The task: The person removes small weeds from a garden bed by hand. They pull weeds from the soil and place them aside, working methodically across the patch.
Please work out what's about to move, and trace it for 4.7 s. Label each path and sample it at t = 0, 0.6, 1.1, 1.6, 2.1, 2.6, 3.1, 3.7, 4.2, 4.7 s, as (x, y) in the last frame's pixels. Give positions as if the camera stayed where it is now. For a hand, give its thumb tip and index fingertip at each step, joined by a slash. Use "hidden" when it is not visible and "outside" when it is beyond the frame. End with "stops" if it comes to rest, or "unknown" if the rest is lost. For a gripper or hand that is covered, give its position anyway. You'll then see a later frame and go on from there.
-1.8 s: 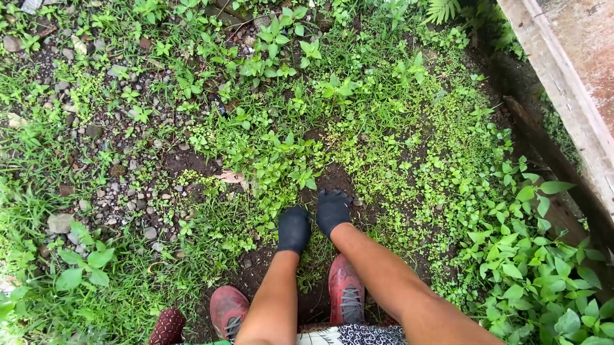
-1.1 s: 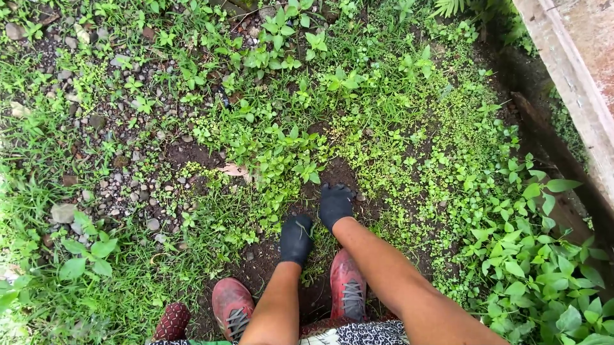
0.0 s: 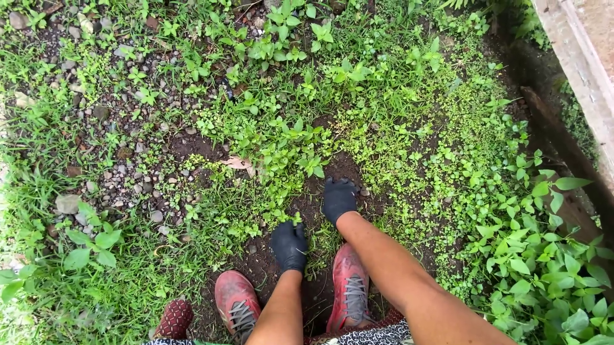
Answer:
small leafy green weed: (279, 215) (281, 210) (284, 200) (287, 196) (289, 189) (296, 182) (315, 188) hidden hidden hidden
left hand: (302, 227)/(298, 232) (290, 218)/(287, 217) (293, 212)/(290, 217) (293, 207)/(295, 209) (298, 205)/(295, 202) (304, 200)/(302, 196) (323, 201)/(320, 199) (296, 192)/(299, 194) (307, 203)/(310, 208) (306, 200)/(308, 192)

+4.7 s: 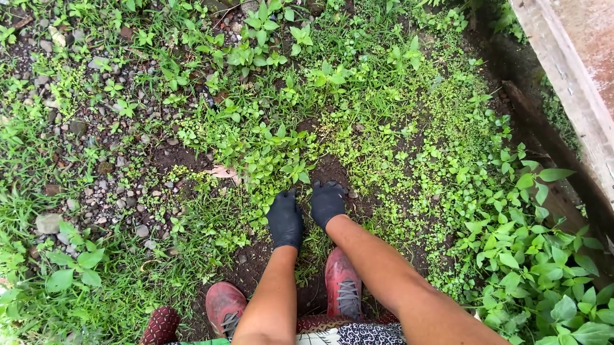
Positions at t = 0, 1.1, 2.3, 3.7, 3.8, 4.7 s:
left hand: (294, 206)/(296, 197) (313, 209)/(311, 209) (303, 203)/(295, 188) (307, 202)/(302, 199) (308, 203)/(303, 201) (293, 195)/(296, 191)

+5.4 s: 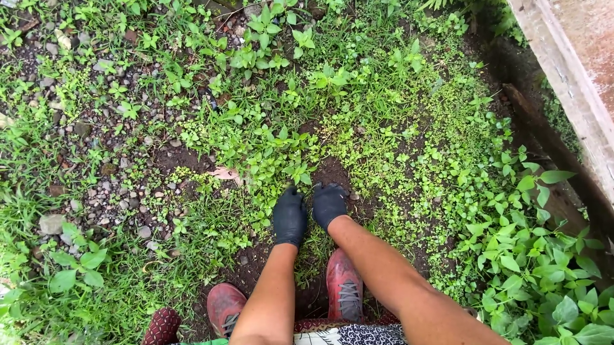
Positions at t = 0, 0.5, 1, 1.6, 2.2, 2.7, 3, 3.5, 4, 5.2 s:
left hand: (301, 204)/(302, 202) (295, 194)/(299, 196) (308, 208)/(311, 206) (284, 203)/(285, 206) (286, 198)/(291, 191) (292, 204)/(294, 206) (300, 202)/(304, 204) (285, 205)/(281, 200) (286, 203)/(282, 204) (290, 203)/(289, 206)

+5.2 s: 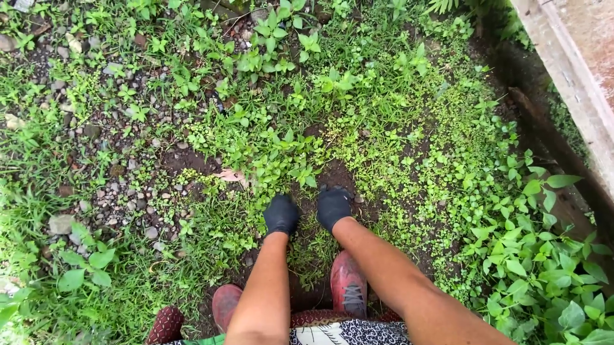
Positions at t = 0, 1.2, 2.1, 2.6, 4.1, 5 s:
small green weed tuft: (272, 196) (271, 195) (278, 194) (281, 197) (310, 210) hidden
left hand: (295, 204)/(294, 207) (292, 203)/(290, 201) (292, 209)/(290, 209) (295, 214)/(292, 213) (316, 213)/(312, 215) (300, 205)/(297, 201)

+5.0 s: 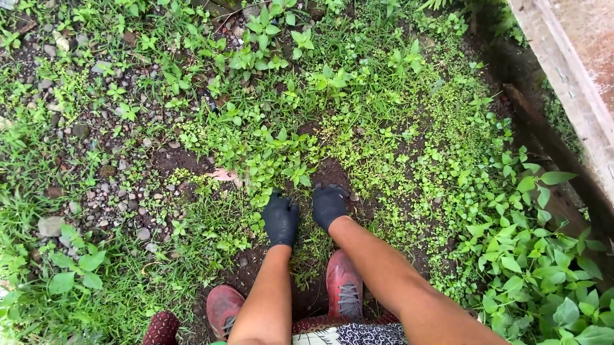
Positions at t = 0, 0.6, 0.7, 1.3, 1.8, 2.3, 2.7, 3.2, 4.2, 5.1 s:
left hand: (295, 205)/(291, 201) (295, 200)/(291, 191) (293, 202)/(288, 188) (300, 206)/(299, 202) (302, 202)/(303, 200) (305, 210)/(302, 204) (295, 208)/(295, 203) (297, 210)/(288, 194) (292, 210)/(288, 185) (289, 198)/(291, 187)

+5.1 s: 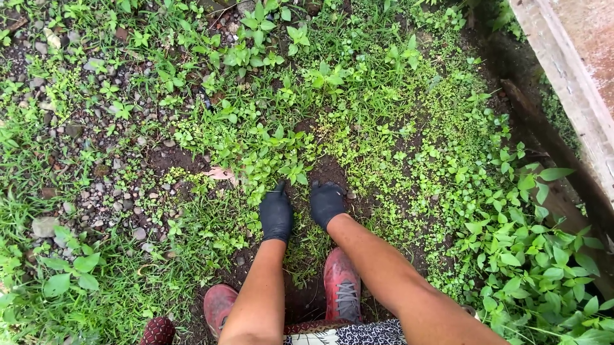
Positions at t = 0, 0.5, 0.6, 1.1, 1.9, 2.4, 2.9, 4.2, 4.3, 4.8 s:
left hand: (286, 196)/(287, 185) (293, 206)/(293, 208) (292, 203)/(292, 207) (280, 192)/(282, 196) (279, 192)/(278, 196) (298, 203)/(297, 206) (301, 207)/(300, 210) (299, 204)/(295, 199) (293, 204)/(292, 198) (296, 206)/(297, 205)

